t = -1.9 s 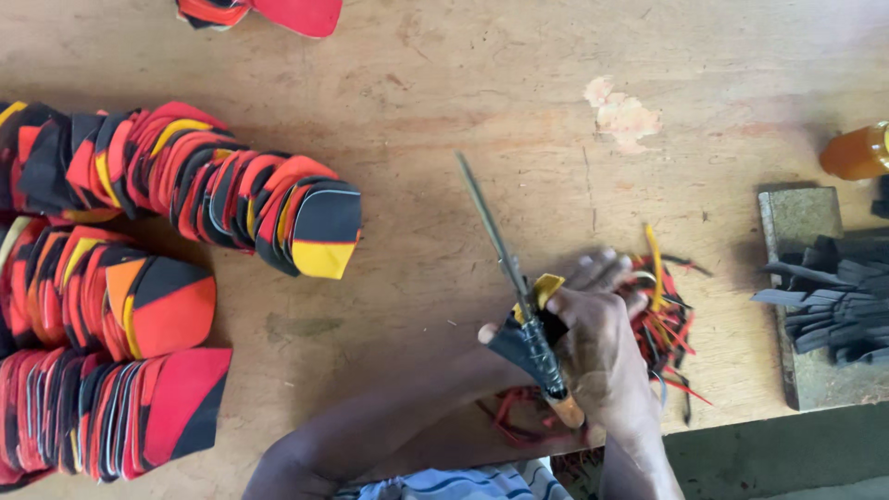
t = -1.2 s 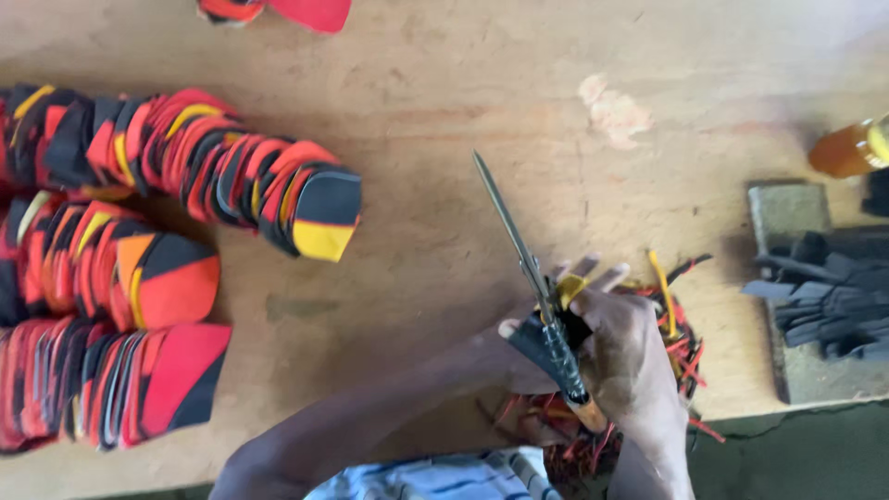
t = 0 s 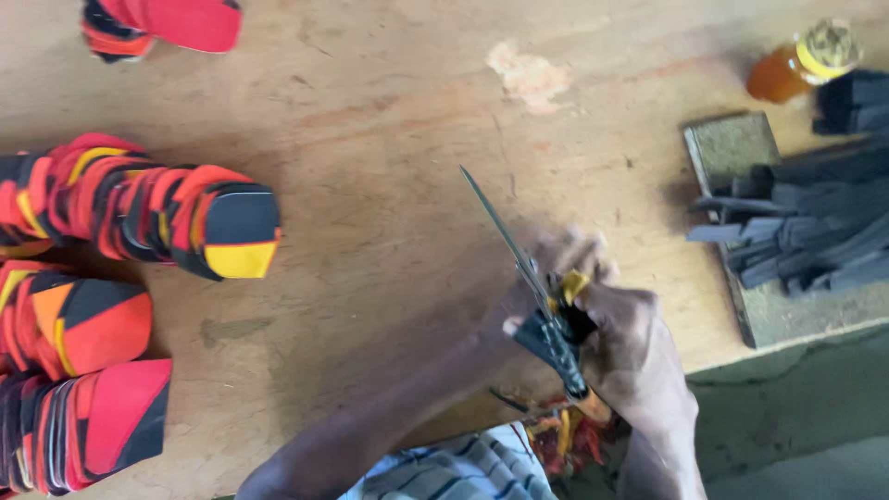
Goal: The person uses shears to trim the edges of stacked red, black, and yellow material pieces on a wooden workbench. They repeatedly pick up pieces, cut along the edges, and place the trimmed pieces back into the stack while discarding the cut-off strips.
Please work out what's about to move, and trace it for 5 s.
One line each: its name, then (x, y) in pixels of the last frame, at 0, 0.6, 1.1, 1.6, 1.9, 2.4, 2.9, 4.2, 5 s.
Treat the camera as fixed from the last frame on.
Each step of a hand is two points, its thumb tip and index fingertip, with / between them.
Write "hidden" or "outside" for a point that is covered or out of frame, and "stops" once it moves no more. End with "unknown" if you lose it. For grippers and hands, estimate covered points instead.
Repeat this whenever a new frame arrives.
large metal shears: (539, 296) (561, 311) (554, 313) (471, 240) (422, 201) (425, 181) (420, 173) stops
yellow leather finger pad: (572, 286) (592, 298) (585, 304) (509, 244) (458, 206) (429, 178) (412, 182) (407, 180) (431, 185)
black leather thumb sleeve: (533, 337) (562, 345) (544, 352) (474, 282) (436, 258) (455, 228) (470, 218) (467, 206) (431, 226)
left hand: (574, 317)/(577, 282) (548, 375)/(544, 339) (571, 418)/(570, 410) (458, 257)/(467, 221) (415, 223)/(412, 187) (429, 210)/(419, 167) (467, 230)/(460, 204) (455, 203)/(452, 188) (421, 227)/(412, 179)
right hand: (545, 324)/(575, 330) (552, 337)/(585, 334) (580, 350)/(558, 322) (497, 279)/(503, 259) (445, 226)/(462, 231) (461, 215)/(451, 182) (461, 223)/(462, 159) (470, 179)/(484, 187) (436, 246)/(435, 167)

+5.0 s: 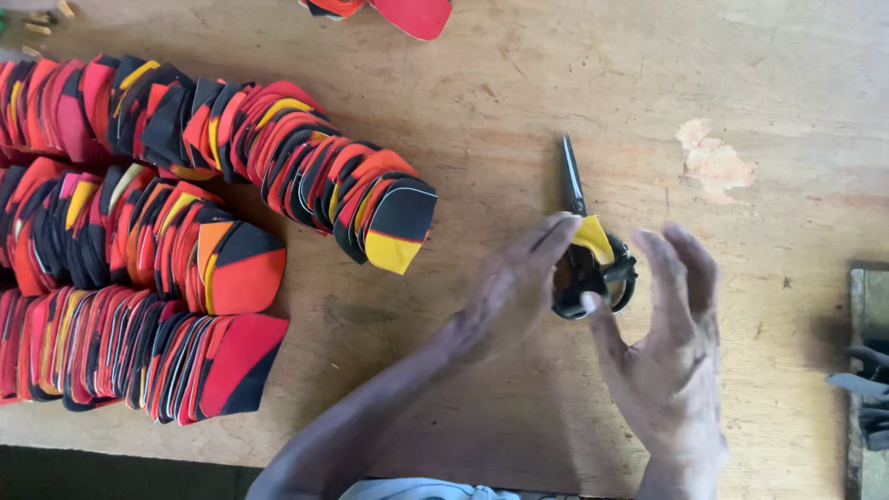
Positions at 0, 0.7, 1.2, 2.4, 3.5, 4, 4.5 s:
yellow leather finger pad: (593, 237) (568, 239) stops
stack of pieces with black-and-yellow top: (375, 208) (374, 202) (361, 200) (441, 262) (367, 271) (299, 243) (249, 253)
left hand: (556, 269)/(570, 222) (410, 229)/(303, 185) (401, 237)/(290, 194) (422, 329)/(334, 231) (398, 303)/(311, 238) (345, 273)/(239, 225) (362, 241)/(283, 178)
right hand: (592, 304)/(641, 237) (430, 253)/(396, 143) (411, 247)/(370, 142) (457, 305)/(453, 247) (396, 303)/(385, 219) (347, 273)/(309, 194) (325, 191)/(267, 136)

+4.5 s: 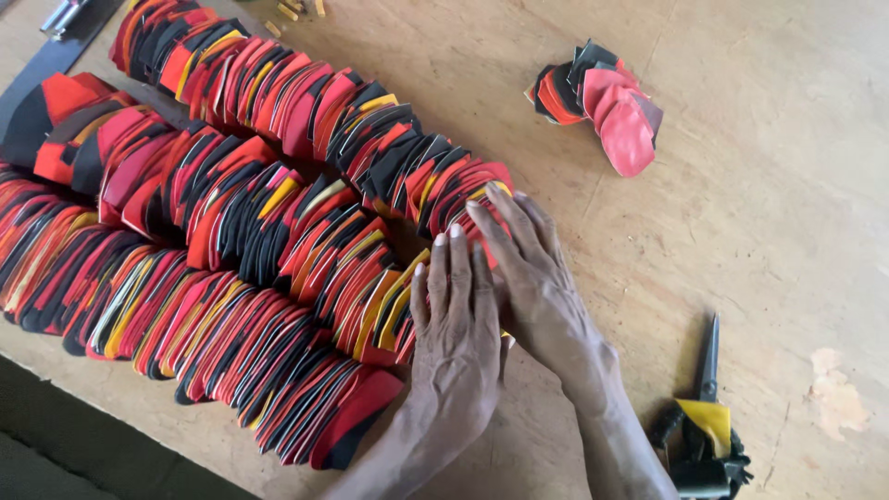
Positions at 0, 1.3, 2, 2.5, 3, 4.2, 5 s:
stack of pieces with black-and-yellow top: (414, 308) (452, 323) stops
stack of pieces with orange-red top: (472, 201) (483, 250) (576, 308) (497, 228) stops
small stack of pieces with crimson top: (600, 101) (600, 101) (600, 101) (600, 101) (600, 101) (600, 101) (622, 193)
left hand: (507, 333)/(472, 250) (500, 324)/(457, 250) (547, 343)/(541, 272) (543, 389)/(524, 323) (505, 391)/(514, 348) (625, 207)/(599, 135) (599, 218)/(617, 143)
right hand: (494, 272)/(479, 209) (491, 279)/(484, 226) (571, 338)/(574, 277) (512, 236)/(504, 178) (482, 283)/(528, 172) (590, 202)/(658, 156) (597, 233)/(632, 164)

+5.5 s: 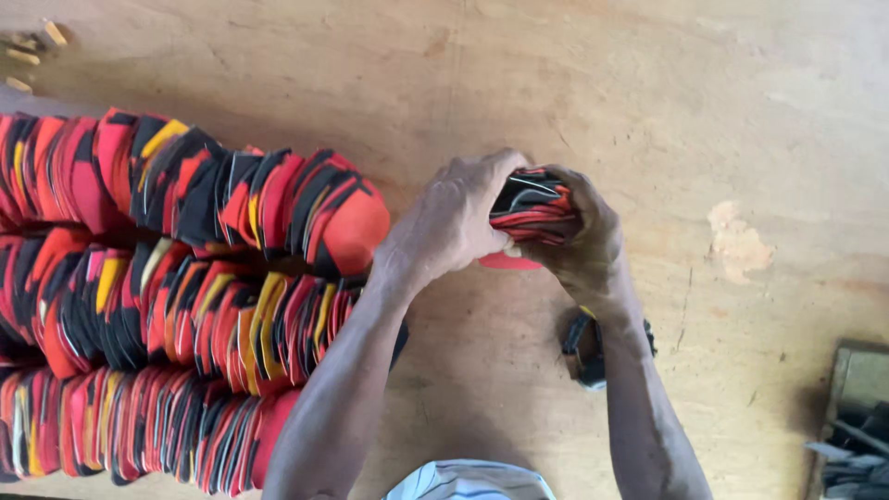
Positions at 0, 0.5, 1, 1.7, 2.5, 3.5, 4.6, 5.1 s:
small stack of pieces with crimson top: (531, 215) (517, 357) (521, 332) (511, 328) (535, 303) (544, 310) (551, 342) (551, 342)
left hand: (519, 245)/(524, 172) (522, 371)/(506, 300) (486, 337)/(488, 269) (460, 291)/(481, 269) (521, 308)/(506, 241) (525, 312)/(511, 243) (576, 384)/(587, 342) (569, 373)/(587, 350)
right hand: (508, 245)/(539, 168) (508, 367)/(540, 297) (498, 349)/(570, 288) (513, 351)/(540, 338) (640, 354)/(670, 333) (611, 336)/(633, 318) (605, 364)/(619, 339) (601, 368)/(622, 340)

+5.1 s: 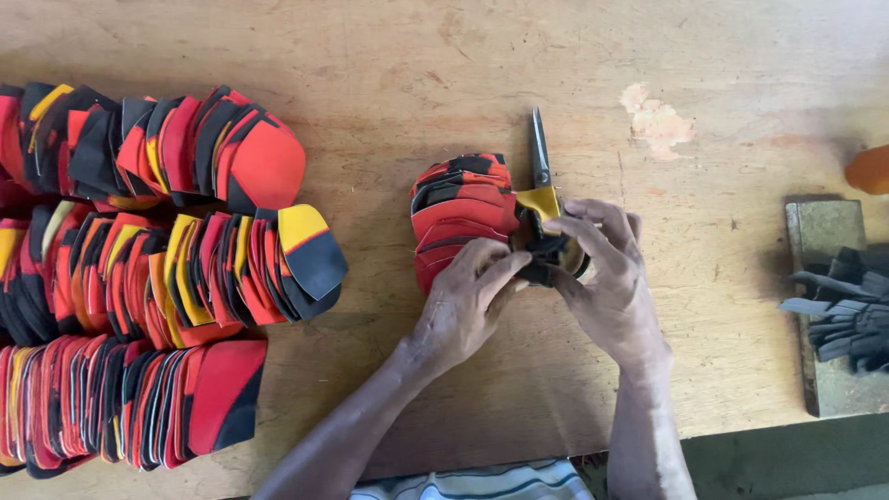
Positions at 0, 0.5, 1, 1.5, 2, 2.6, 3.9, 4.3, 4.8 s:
large metal shears: (543, 185) (543, 185) (543, 185) (543, 185) (543, 185) (543, 185) (543, 185) (543, 185) (552, 236)
yellow leather finger pad: (539, 204) (539, 204) (539, 204) (539, 204) (539, 204) (539, 204) (539, 204) (544, 207) (580, 239)
black leather thumb sleeve: (543, 261) (545, 262) (495, 253) (540, 250) (527, 268) (560, 286) (618, 283) (583, 229) (607, 267)
left hand: (520, 287)/(527, 251) (509, 273)/(512, 242) (488, 261)/(506, 224) (483, 252)/(497, 215) (507, 268)/(512, 245) (557, 327)/(552, 318) (542, 269)/(559, 257) (527, 234)/(540, 210) (565, 183)/(536, 153)
right hand: (548, 271)/(554, 227) (566, 266)/(560, 245) (550, 263)/(542, 246) (546, 251)/(550, 232) (522, 267)/(513, 222) (552, 264)/(572, 250) (605, 254)/(581, 230) (572, 210)/(561, 172) (593, 250)/(593, 234)

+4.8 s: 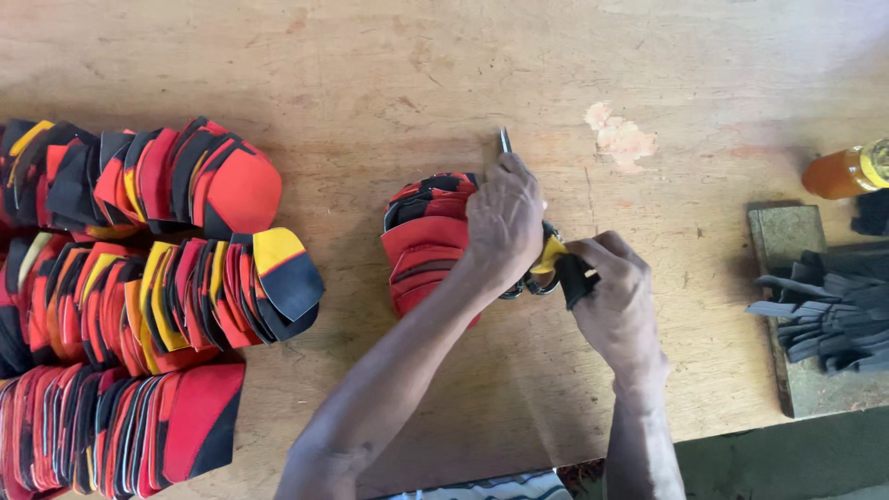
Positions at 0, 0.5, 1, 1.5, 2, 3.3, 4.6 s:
large metal shears: (528, 250) (540, 228) (511, 223) (510, 219) (509, 221) (564, 234) (571, 236)
yellow leather finger pad: (550, 253) (566, 266) (549, 258) (549, 238) (549, 235) (572, 238) (573, 236)
black leather thumb sleeve: (574, 279) (600, 292) (565, 283) (532, 302) (529, 293) (539, 268) (547, 265)
single crimson piece: (424, 301) (424, 301) (424, 301) (424, 301) (424, 301) (448, 311) (461, 324)
left hand: (538, 199)/(508, 172) (558, 205)/(536, 197) (525, 193)/(516, 197) (522, 190)/(509, 187) (527, 203)/(524, 204) (426, 332)/(432, 287) (446, 331)/(455, 303)
right hand: (566, 263)/(565, 247) (580, 269)/(578, 259) (552, 254)/(550, 250) (516, 290)/(538, 242) (525, 266)/(533, 232) (539, 256)/(550, 252) (545, 247)/(547, 247)

